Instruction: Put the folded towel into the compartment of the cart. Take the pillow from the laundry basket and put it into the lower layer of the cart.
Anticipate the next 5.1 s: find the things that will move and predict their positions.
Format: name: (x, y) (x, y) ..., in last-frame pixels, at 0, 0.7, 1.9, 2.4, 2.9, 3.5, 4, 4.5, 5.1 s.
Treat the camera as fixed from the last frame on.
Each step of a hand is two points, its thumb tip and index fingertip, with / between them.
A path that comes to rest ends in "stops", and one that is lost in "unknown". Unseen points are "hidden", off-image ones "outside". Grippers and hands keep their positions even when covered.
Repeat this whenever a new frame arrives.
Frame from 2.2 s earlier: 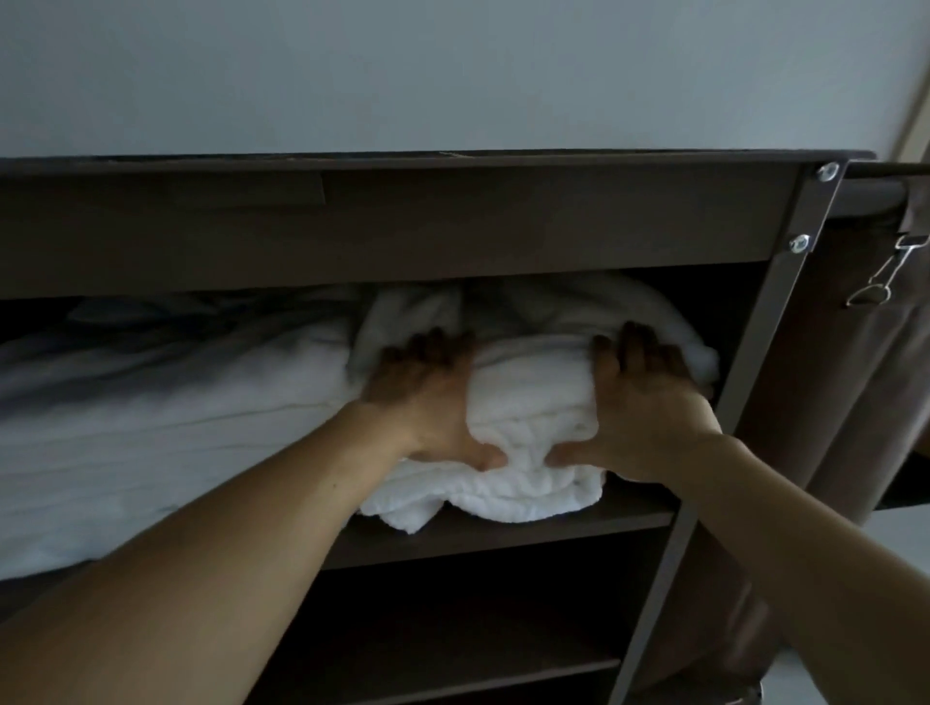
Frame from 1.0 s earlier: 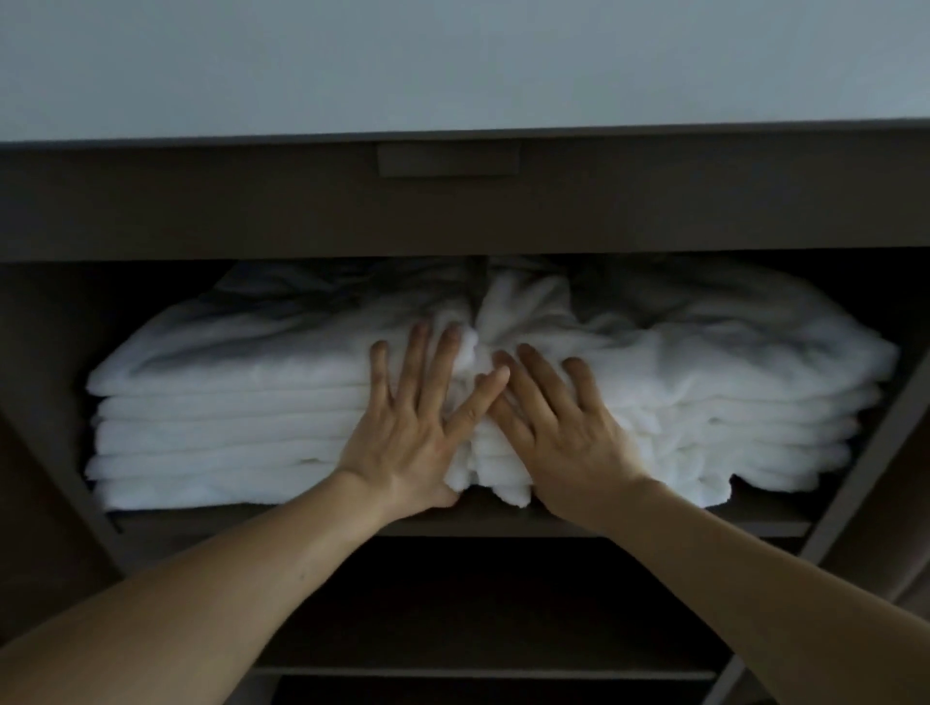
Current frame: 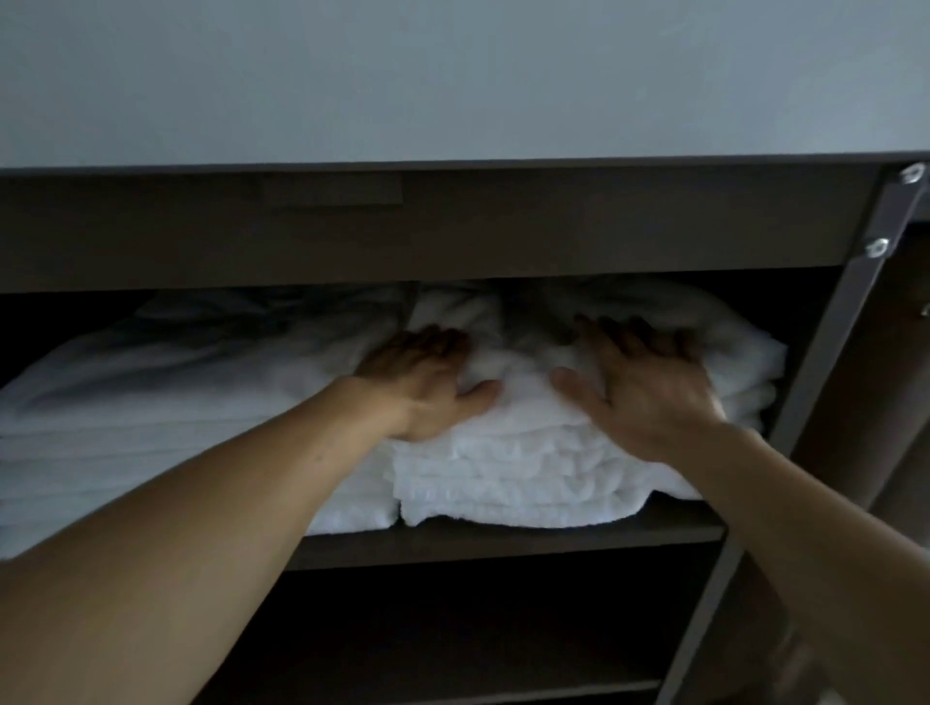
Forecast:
stack of folded white towels: (574, 407) (560, 417) (550, 380) (550, 380) hidden hidden hidden hidden hidden
left hand: (500, 383)/(469, 332) (490, 363)/(444, 333) (186, 494)/(185, 416) unknown
right hand: (561, 365)/(584, 333) (605, 346)/(633, 314) (220, 459)/(323, 392) unknown

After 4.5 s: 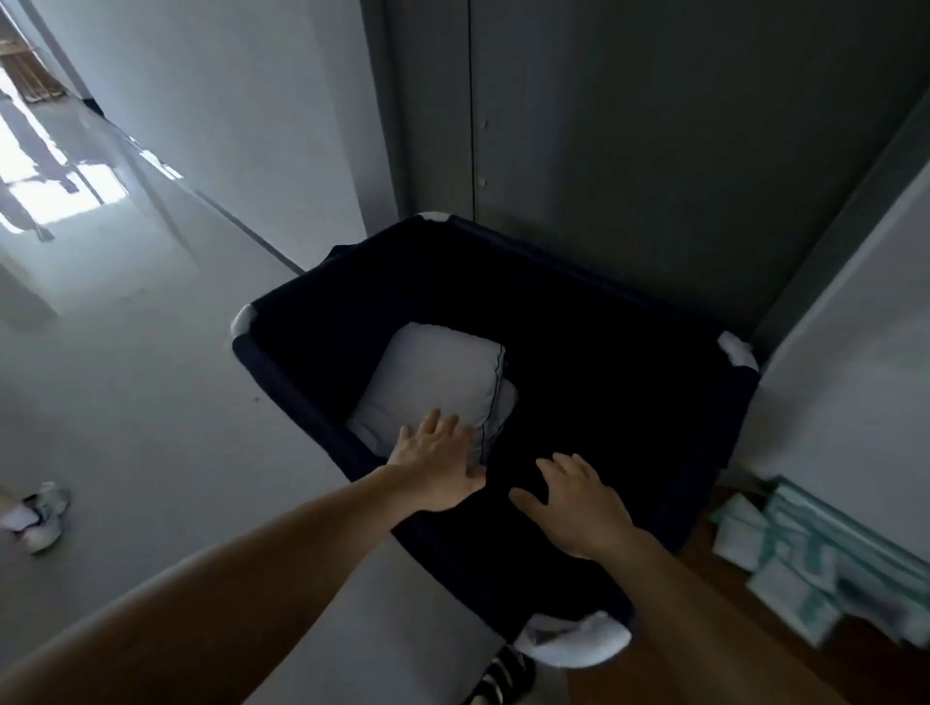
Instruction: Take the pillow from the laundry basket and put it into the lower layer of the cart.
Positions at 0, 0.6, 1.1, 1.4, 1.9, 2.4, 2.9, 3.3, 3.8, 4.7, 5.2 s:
white pillow with dark piping: (433, 390) (433, 390) (433, 390) (438, 386) (446, 381) (424, 404) (420, 405) (465, 381) (503, 281) outside outside
left hand: (483, 467)/(468, 418) (477, 390)/(476, 369) (469, 387)/(470, 366) (475, 390)/(470, 373) (496, 381)/(478, 391) (441, 387)/(443, 379) (450, 390)/(451, 381) (449, 346)/(457, 342) (534, 233)/(544, 231) outside outside
right hand: (511, 487)/(539, 454) (496, 404)/(527, 408) (474, 389)/(506, 411) (480, 394)/(507, 416) (462, 399)/(475, 389) (483, 442)/(488, 445) (471, 444)/(471, 454) (465, 407)/(469, 402) (552, 307)/(570, 300) outside outside

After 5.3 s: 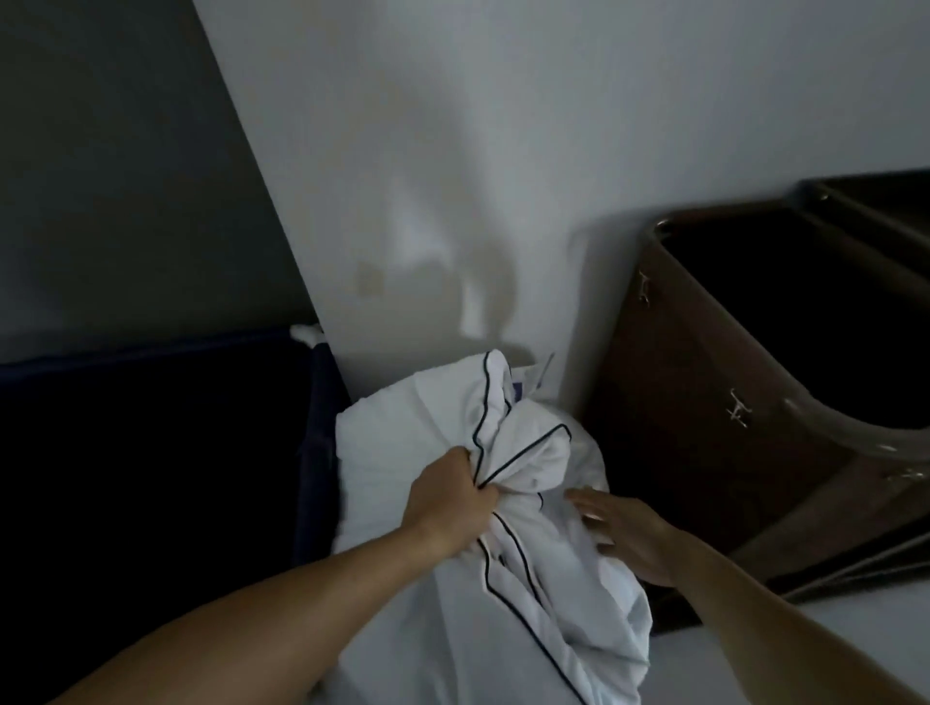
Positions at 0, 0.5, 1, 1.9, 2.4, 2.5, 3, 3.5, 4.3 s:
white pillow with dark piping: (487, 545) (546, 542) (512, 518) (525, 516) (542, 522) (539, 526) (531, 529) (517, 528) (521, 527)
left hand: (498, 475)/(481, 473) (585, 440)/(594, 469) (569, 495)/(536, 482) (560, 435)/(555, 444) (633, 522)/(622, 496) (647, 556)/(638, 513) (532, 493)/(514, 425) (532, 493)/(523, 445) (431, 469)/(402, 471)
right hand: (579, 492)/(564, 500) (594, 467)/(623, 464) (589, 386)/(580, 363) (618, 513)/(622, 532) (631, 426)/(641, 434) (574, 424)/(619, 424) (562, 454)/(578, 401) (550, 485)/(591, 451) (572, 484)/(640, 477)

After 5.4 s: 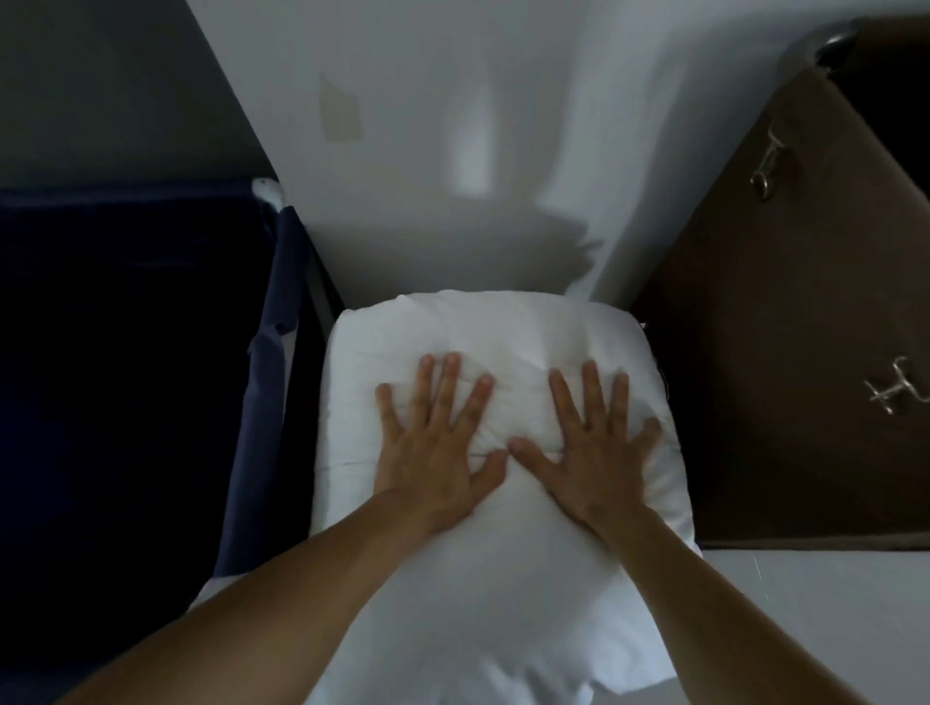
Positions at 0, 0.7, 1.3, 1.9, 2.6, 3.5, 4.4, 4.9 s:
white pillow with dark piping: (501, 494) (498, 490) (487, 497) (489, 504) outside hidden outside outside
left hand: (504, 448)/(481, 373) (499, 442)/(491, 393) (382, 442)/(336, 422) (374, 448)/(359, 440) outside unknown
right hand: (520, 438)/(566, 369) (556, 436)/(620, 397) (562, 441)/(638, 426) (580, 443)/(609, 423) outside unknown

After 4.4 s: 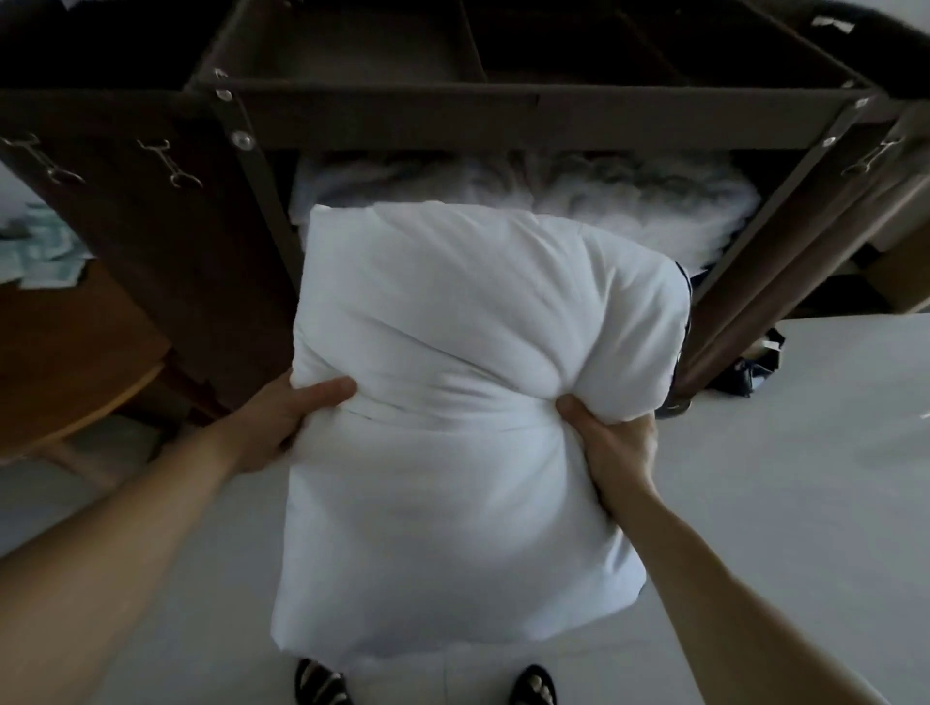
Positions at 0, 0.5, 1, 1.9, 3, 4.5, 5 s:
white pillow with dark piping: (472, 429) (463, 421) (457, 416) (462, 401) (474, 375) (427, 333) (436, 334)

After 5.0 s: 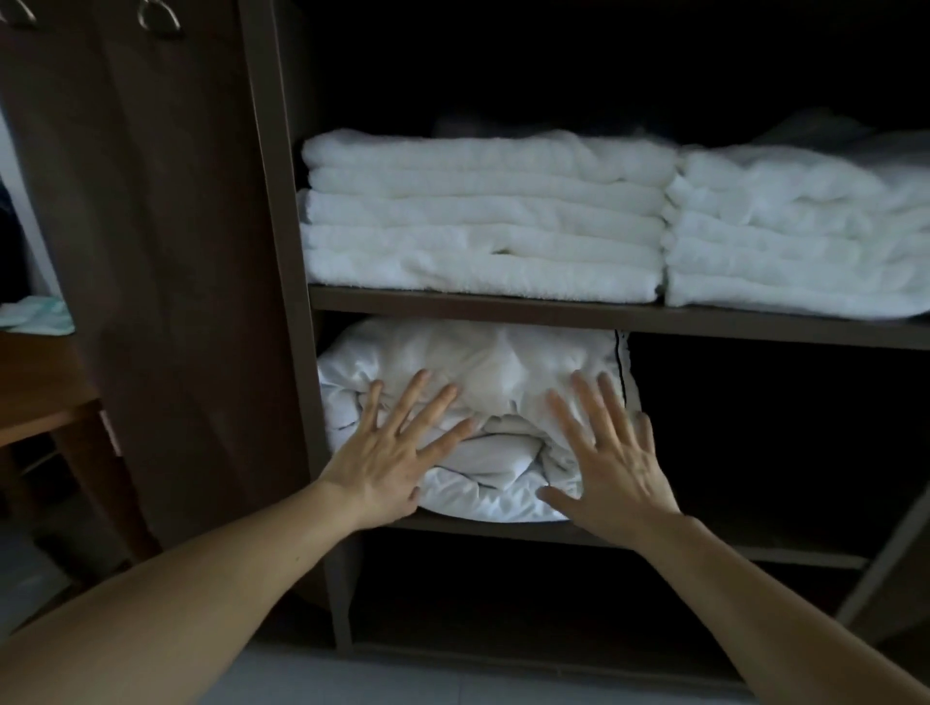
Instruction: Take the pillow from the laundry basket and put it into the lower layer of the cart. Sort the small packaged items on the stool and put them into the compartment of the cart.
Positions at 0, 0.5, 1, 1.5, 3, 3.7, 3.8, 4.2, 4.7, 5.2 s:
small white and teal packet: hidden (39, 312) (39, 312) (39, 312) (29, 308) (5, 328) outside outside outside outside
small white and teal packet: hidden (15, 307) (15, 307) (15, 307) (15, 307) (15, 307) (15, 307) (24, 323) (4, 301) outside
left hand: (406, 494)/(462, 410) (312, 409)/(344, 262) unknown
right hand: (538, 493)/(554, 386) (382, 364)/(421, 287) unknown

